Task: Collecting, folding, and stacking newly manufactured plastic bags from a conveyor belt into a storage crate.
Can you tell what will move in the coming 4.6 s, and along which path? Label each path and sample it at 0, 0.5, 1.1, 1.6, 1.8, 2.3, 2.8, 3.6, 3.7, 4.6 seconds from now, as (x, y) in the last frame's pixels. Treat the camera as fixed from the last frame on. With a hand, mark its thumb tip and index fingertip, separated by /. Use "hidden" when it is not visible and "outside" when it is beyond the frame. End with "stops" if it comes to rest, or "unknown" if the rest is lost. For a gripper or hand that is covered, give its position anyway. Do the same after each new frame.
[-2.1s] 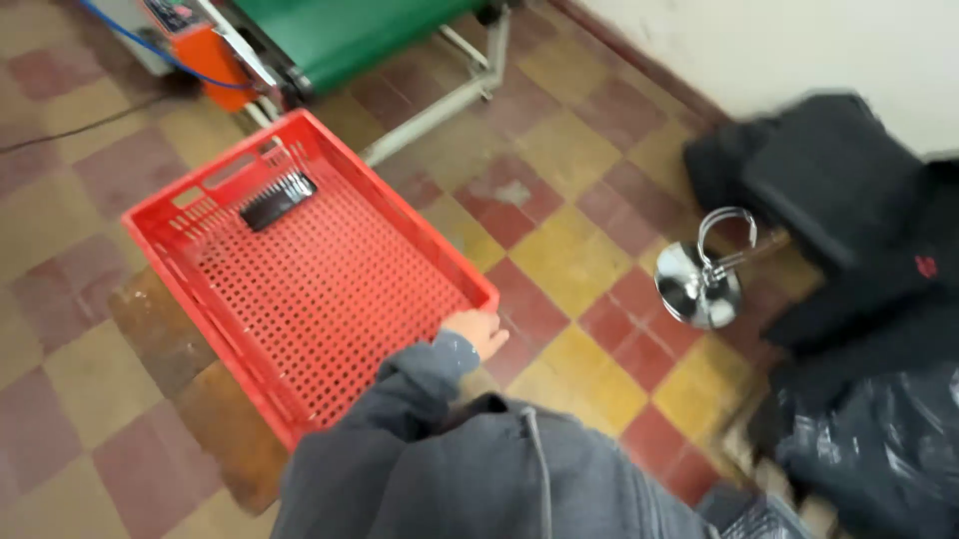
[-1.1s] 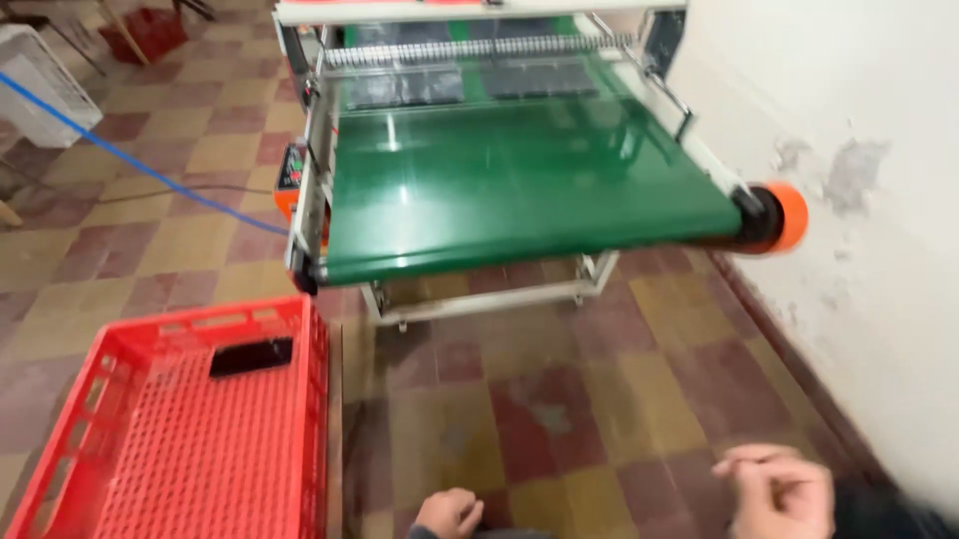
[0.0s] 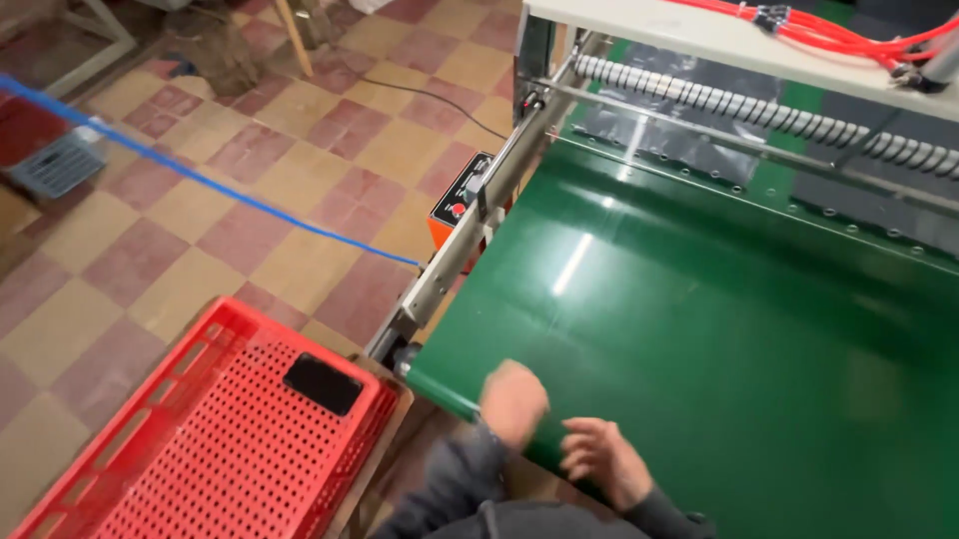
left hand: (541, 399)/(533, 405) (516, 231)/(495, 206) (513, 213)/(491, 190) (510, 214)/(488, 216) (518, 216)/(495, 212) (513, 222)/(496, 223) (512, 216)/(497, 224) (513, 216)/(497, 222) (513, 216)/(498, 221) (511, 217)/(489, 216)

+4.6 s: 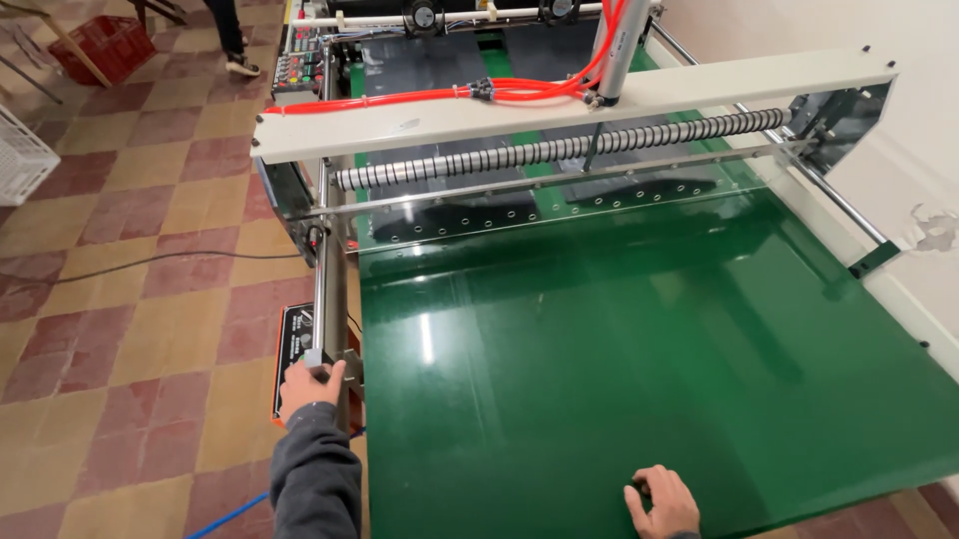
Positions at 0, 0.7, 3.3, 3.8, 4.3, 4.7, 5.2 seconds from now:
left hand: (341, 363)/(318, 373) (647, 475)/(613, 427) (579, 509)/(566, 469) outside/(646, 514) outside outside (754, 503)/(751, 457)
right hand: (628, 484)/(634, 481) (612, 426)/(576, 414) (633, 528)/(570, 522) (647, 536)/outside outside (775, 534)/(773, 515) (842, 485)/(865, 430)

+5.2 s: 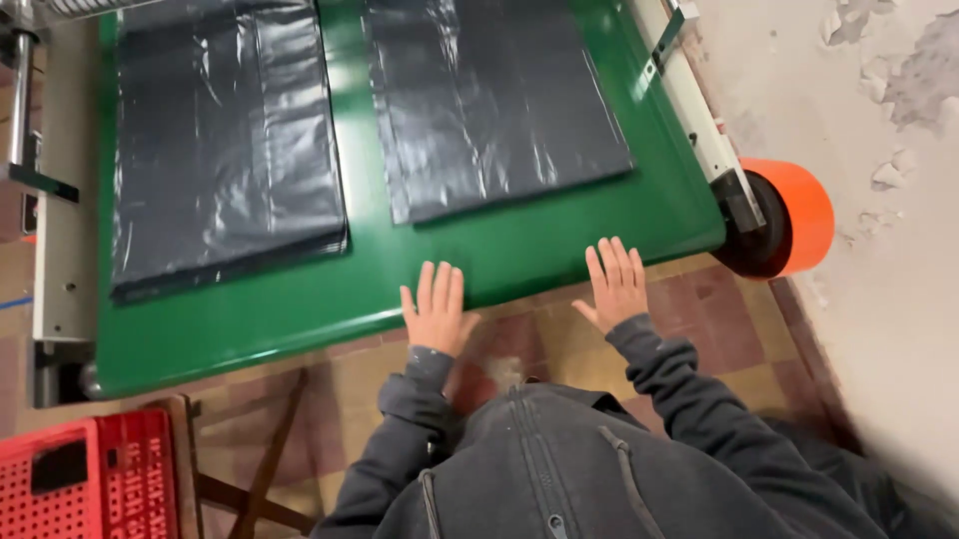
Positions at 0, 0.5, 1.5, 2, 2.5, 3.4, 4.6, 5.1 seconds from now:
stack of black plastic bags: (491, 97) (532, 175) (483, 90) (484, 113) (527, 146) (526, 186) (534, 181) (534, 181)
stack of black plastic bags: (228, 142) (228, 142) (228, 142) (228, 142) (228, 142) (228, 142) (266, 234) (213, 306)
left hand: (478, 317)/(460, 274) (434, 324)/(436, 315) (408, 198)/(400, 200) (433, 178)/(408, 155) (430, 156)/(447, 151) (508, 284)/(499, 282) (215, 413)/(199, 399) (147, 449)/(158, 449)
right hand: (575, 304)/(589, 251) (666, 315)/(658, 302) outside (526, 34)/(529, 1) (544, 49)/(543, 39) (525, 297)/(504, 257) (422, 389)/(433, 361) (414, 436)/(433, 416)

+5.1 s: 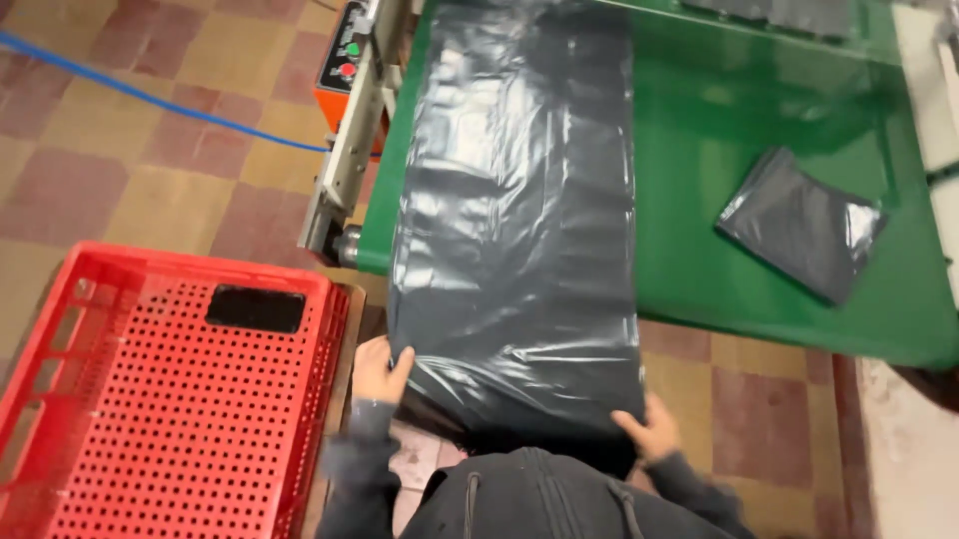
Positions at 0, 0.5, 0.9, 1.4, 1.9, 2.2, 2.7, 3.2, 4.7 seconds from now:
stack of black plastic bags: (802, 225) (802, 225) (802, 225) (802, 225) (802, 225) (802, 225) (802, 225) (802, 225) (812, 202)
stack of black plastic bags: (517, 232) (527, 175) (511, 169) (517, 147) (541, 167) (534, 190) (558, 175) (587, 190) (853, 186)
left hand: (409, 346)/(404, 349) (422, 168)/(453, 184) (428, 163)/(427, 142) (458, 153)/(446, 116) (422, 107)/(460, 134) (411, 127)/(415, 142) (462, 211)/(454, 189) (521, 280)/(507, 276) (751, 174)/(732, 174)
right hand: (615, 408)/(626, 395) (684, 180)/(682, 174) (606, 89)/(614, 103) (565, 55)/(574, 27) (608, 139)/(603, 120) (632, 230)/(617, 228) (647, 237)/(623, 229) (570, 284)/(556, 251) (834, 212)/(855, 217)

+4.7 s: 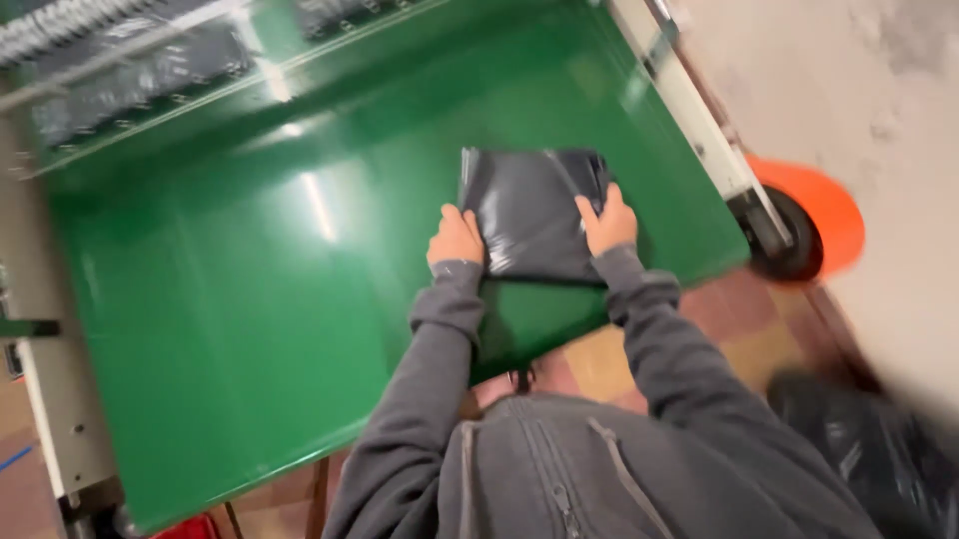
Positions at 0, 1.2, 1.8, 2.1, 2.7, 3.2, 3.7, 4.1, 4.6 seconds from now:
stack of black plastic bags: (535, 219) outside outside outside hidden hidden hidden hidden hidden
stack of black plastic bags: (532, 211) outside outside outside hidden hidden hidden hidden hidden
stack of black plastic bags: (189, 78) (189, 78) (189, 78) (189, 78) (189, 78) (269, 236) (286, 343) (271, 265) (287, 220)
stack of black plastic bags: outside outside outside outside outside (540, 164) stops
left hand: (469, 217)/(456, 222) outside outside outside (364, 444)/(373, 440) (301, 431)/(328, 419) (241, 517)/(226, 492) (164, 203)/(190, 221) (195, 353)/(177, 366)
right hand: (579, 201)/(605, 194) outside outside outside (555, 351)/(542, 357) (596, 315)/(580, 322) (616, 234)/(585, 217) (412, 313)/(412, 299) (374, 230)/(388, 227)

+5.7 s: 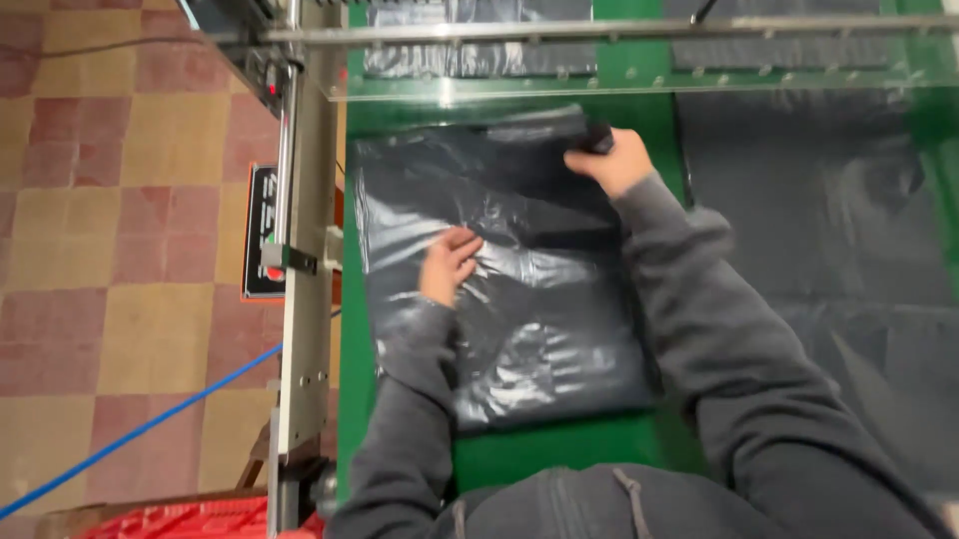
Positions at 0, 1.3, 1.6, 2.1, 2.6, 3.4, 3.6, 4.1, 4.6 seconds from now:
stack of black plastic bags: (502, 269) (535, 373) (492, 439) (544, 440) stops
stack of black plastic bags: (824, 277) (824, 277) (824, 277) (784, 275) (761, 250) (785, 242) (800, 241) (811, 307) (814, 331)
left hand: (446, 246)/(461, 233) (443, 359)/(448, 359) (426, 438)/(413, 428) (698, 301)/(687, 255) (600, 208)/(604, 208) (787, 306)/(750, 275) (794, 226)/(777, 210) (672, 288)/(648, 272) (804, 424)/(789, 420)
right hand: (569, 167)/(582, 156) (583, 423)/(575, 417) (669, 486)/(640, 460) (868, 293)/(890, 242) (868, 138)/(890, 127) (804, 124)/(809, 85) (849, 130)/(849, 104) outside/(942, 338) (816, 436)/(808, 404)

